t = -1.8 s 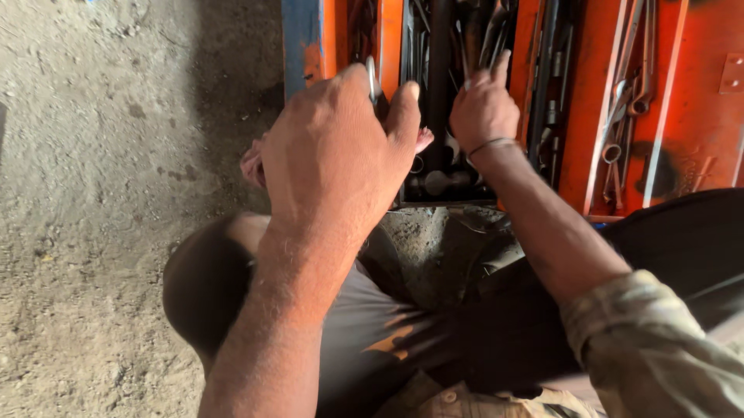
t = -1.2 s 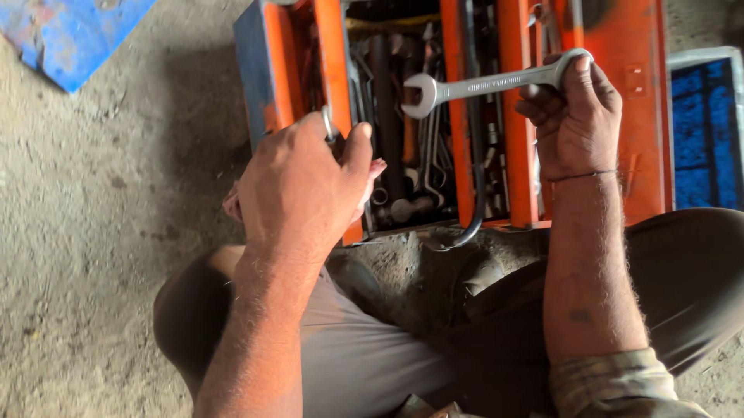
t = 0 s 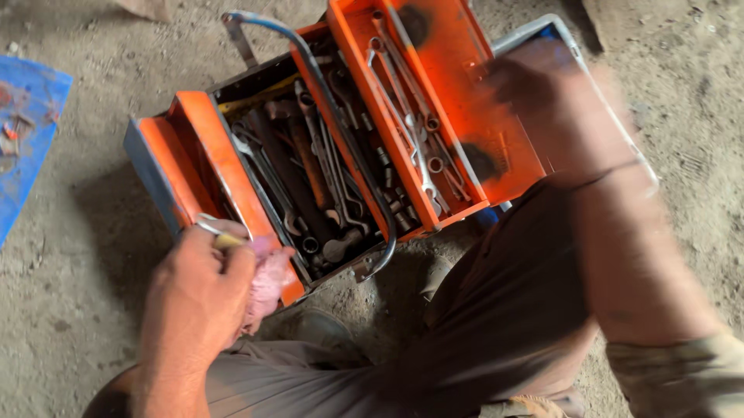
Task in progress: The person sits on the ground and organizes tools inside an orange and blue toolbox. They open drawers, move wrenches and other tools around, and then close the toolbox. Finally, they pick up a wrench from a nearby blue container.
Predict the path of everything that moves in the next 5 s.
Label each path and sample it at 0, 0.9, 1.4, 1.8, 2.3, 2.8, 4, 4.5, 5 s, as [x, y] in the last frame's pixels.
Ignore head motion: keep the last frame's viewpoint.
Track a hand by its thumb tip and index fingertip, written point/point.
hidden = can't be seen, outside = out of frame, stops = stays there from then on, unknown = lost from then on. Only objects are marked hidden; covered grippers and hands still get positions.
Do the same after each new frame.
pink rag: [265, 282] [350, 288] [372, 245] [352, 234] [361, 216] [356, 223] [350, 211] [353, 210] [347, 212]
brass padlock: [223, 236] [334, 218] [345, 204] [322, 195] [326, 177] [322, 184] [315, 171] stops
silver open-ended wrench: [595, 127] [573, 134] [573, 134] [573, 134] [573, 134] hidden hidden hidden hidden
long steel wrench: hidden hidden [425, 73] [414, 90] [496, 50] hidden hidden hidden hidden
left hand: [248, 239]/[242, 237] [343, 240]/[350, 244] [346, 192]/[368, 204] [331, 185]/[339, 193] [336, 168]/[345, 176] [335, 175]/[342, 182] [331, 166]/[333, 173] [332, 165]/[332, 169] [327, 167]/[327, 170]
right hand: [502, 105]/[499, 98] [344, 231]/[350, 215] [428, 123]/[423, 121] [430, 120]/[428, 126] [500, 91]/[493, 84] [543, 63]/[539, 57] [565, 44]/[561, 60] [515, 95]/[513, 95] [427, 148]/[439, 153]

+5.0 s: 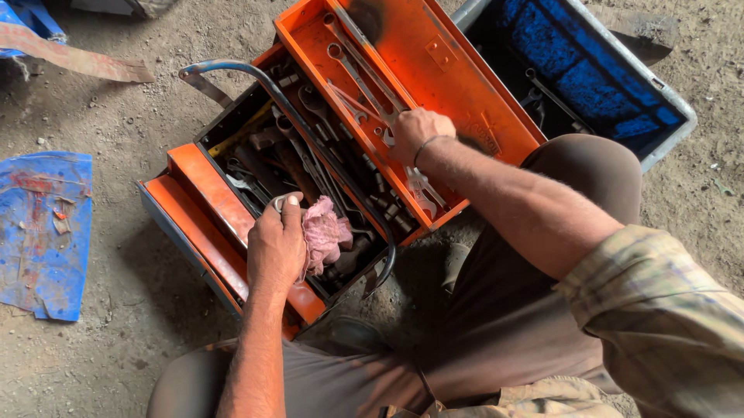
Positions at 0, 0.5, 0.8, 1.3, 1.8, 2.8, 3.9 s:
pink rag: [324, 232] [325, 235] [325, 235] [321, 237] [319, 236] [321, 241] [315, 247]
medium open-ended wrench: [413, 172] [561, 48] hidden hidden hidden hidden hidden
long ring wrench: hidden [363, 74] [363, 74] [375, 83] outside [524, 113] hidden
large open-ended wrench: hidden [402, 175] [402, 175] [402, 175] [402, 175] [402, 175] [516, 51]
left hand: [292, 198]/[299, 197] [292, 196]/[298, 198] [293, 197]/[297, 202] [289, 199]/[293, 205] [289, 200]/[292, 203] [292, 201]/[292, 204] [287, 211]/[289, 212]
right hand: [399, 145]/[414, 146] [554, 37]/[560, 26] [459, 72]/[459, 62] [397, 115]/[424, 111] outside [403, 176]/[424, 180] [515, 16]/[529, 13]

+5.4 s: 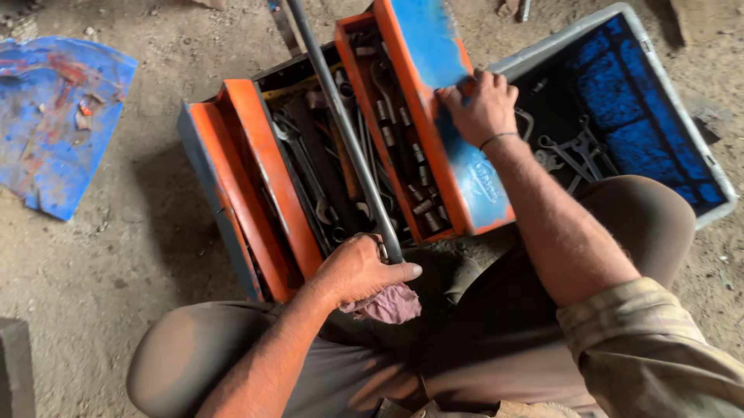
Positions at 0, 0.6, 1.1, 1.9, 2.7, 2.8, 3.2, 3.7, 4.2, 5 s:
orange and blue toolbox: [349, 151] [345, 149] [312, 169] [273, 167] [294, 167] [300, 163] [304, 162] [307, 165] [278, 190] [326, 155]
pink rag: [389, 304] [386, 305] [395, 305] [364, 235] [240, 259] [255, 257] [225, 280] [244, 280] [227, 313] [363, 236]
brass padlock: [380, 248] [364, 240] [339, 224] [298, 196] hidden hidden hidden hidden hidden hidden
left hand: [416, 274]/[389, 273] [403, 272]/[373, 272] [415, 268]/[383, 262] [336, 216]/[308, 200] [253, 223]/[209, 229] [265, 225]/[227, 232] [217, 247]/[210, 257] [224, 254]/[222, 240] [201, 272]/[203, 271] [338, 211]/[341, 175]
right hand: [445, 91]/[475, 69] [441, 90]/[470, 82] [378, 131]/[383, 108] [298, 203]/[283, 189] [267, 194]/[278, 206] [262, 201]/[271, 210] [229, 220]/[263, 215] [230, 224]/[262, 216] [247, 206]/[276, 200] [380, 110]/[407, 96]

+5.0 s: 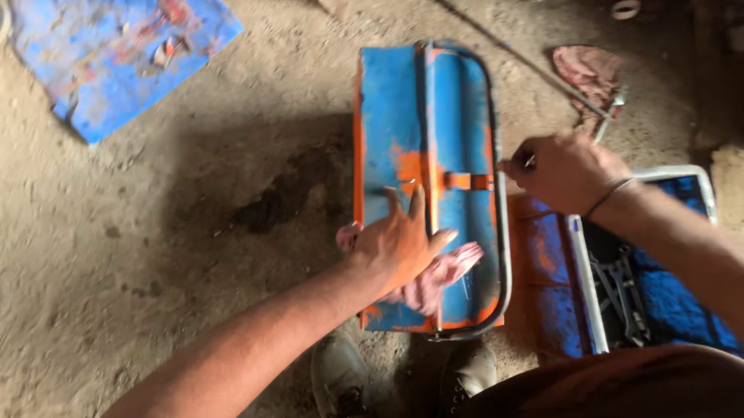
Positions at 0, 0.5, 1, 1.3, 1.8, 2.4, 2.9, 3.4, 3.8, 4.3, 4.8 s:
pink rag: [432, 279] [395, 282] [389, 235] [404, 219] [409, 218] [411, 215] [408, 212] [408, 211] [413, 214] [415, 216] [417, 220]
brass padlock: hidden hidden hidden [409, 168] [405, 176] [416, 173] [421, 165] [421, 161] [430, 169] [427, 172] [423, 179]
left hand: [419, 245]/[435, 213] [399, 251]/[424, 208] [393, 193]/[389, 151] [412, 172]/[410, 166] [405, 178]/[397, 173] [403, 174]/[396, 163] [393, 173]/[394, 161] [399, 171]/[390, 162] [394, 166]/[409, 153] [397, 167]/[414, 165] [409, 167]/[420, 165]
right hand: [502, 174]/[523, 172] [493, 196]/[501, 196] [482, 188]/[483, 185] [495, 187]/[513, 185] [449, 173]/[449, 164] [432, 185]/[430, 171] [429, 168]/[436, 160] [429, 159]/[431, 161] [442, 165]/[443, 163] [433, 167]/[436, 166] [429, 167]/[434, 165]

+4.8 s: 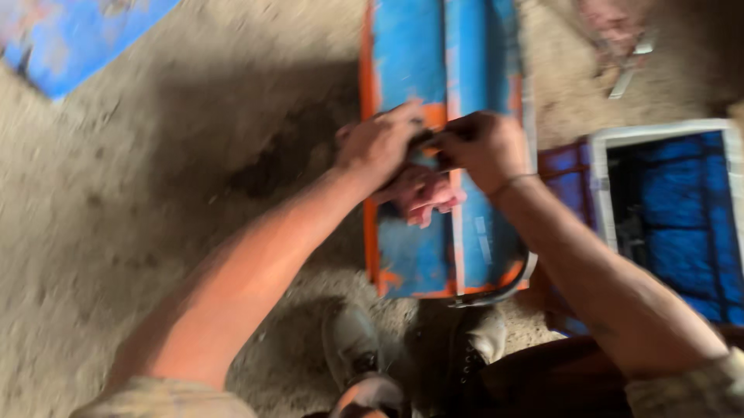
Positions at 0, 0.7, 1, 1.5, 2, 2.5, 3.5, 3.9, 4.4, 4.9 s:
pink rag: [421, 194] [369, 245] [377, 225] [360, 191] [371, 183] [367, 173] [356, 175] [371, 175] [349, 173] [345, 171]
brass padlock: [429, 146] [703, 148] stops
blue plastic crate: [663, 226] [597, 252] [545, 270] stops
bunch of steel wrenches: hidden [699, 274] [699, 274] [629, 282] [627, 305] [606, 291] [650, 297] [664, 295] [671, 285] [683, 285]
left hand: [415, 134]/[427, 132] [366, 206]/[384, 181] [382, 202]/[384, 180] [365, 117]/[379, 113] [375, 116]/[396, 103] [371, 106]/[396, 94] [357, 108]/[384, 94] [369, 110]/[401, 92] [353, 106]/[380, 101] [353, 102]/[370, 101]
right hand: [438, 135]/[443, 132] [569, 318]/[580, 320] [577, 320]/[577, 323] [572, 295]/[579, 292] [558, 296]/[570, 305] [541, 289]/[546, 294] [584, 289]/[578, 289] [593, 284]/[580, 290] [571, 280]/[566, 270] [579, 286]/[575, 281]

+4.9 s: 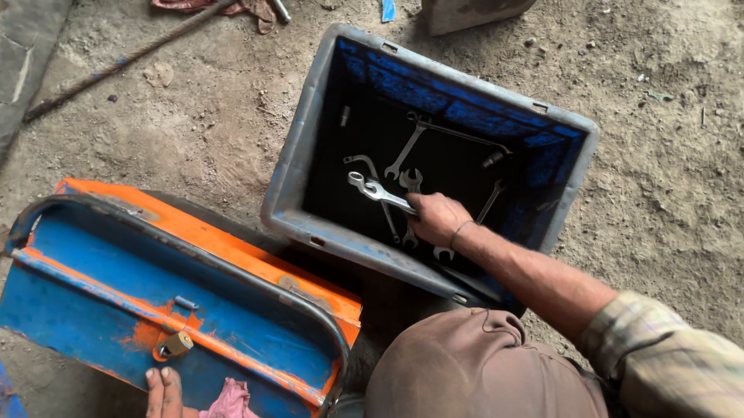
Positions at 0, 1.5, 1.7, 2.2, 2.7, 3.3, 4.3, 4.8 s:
pink rag: [230, 401] [221, 402] [220, 405] [221, 401] [221, 402] [216, 404] [219, 403] [206, 392]
medium open-ended wrench: [410, 224] [410, 224] [410, 224] [410, 224] [410, 224] [374, 218] stops
large open-ended wrench: [428, 217] [428, 217] [428, 217] [428, 217] [428, 217] [397, 227] stops
bunch of steel wrenches: [407, 207] [407, 180] [406, 194] [413, 188] [436, 193] [389, 202] [420, 166] [458, 206]
L-shaped steel wrench: [381, 197] [381, 197] [381, 197] [381, 197] [381, 197] [346, 206] stops
short combination wrench: [407, 149] [407, 149] [407, 149] [407, 149] [407, 149] [407, 149] [410, 199] [402, 201]
thin ring wrench: [460, 134] [460, 134] [460, 134] [460, 134] [460, 134] [460, 134] [452, 178] [431, 181]
left hand: [178, 383]/[177, 374] [170, 368]/[158, 360] [171, 382]/[159, 381] [171, 387]/[159, 380] [173, 382]/[162, 387] [173, 375]/[169, 367] [162, 370]/[155, 368] [164, 372]/[152, 371]
right hand: [415, 218]/[413, 209] [410, 195]/[414, 183] [405, 206]/[402, 190] [402, 185]/[393, 181] [424, 190]/[434, 184] [392, 213]/[389, 199] [420, 165]/[421, 156] [453, 208]/[459, 209]

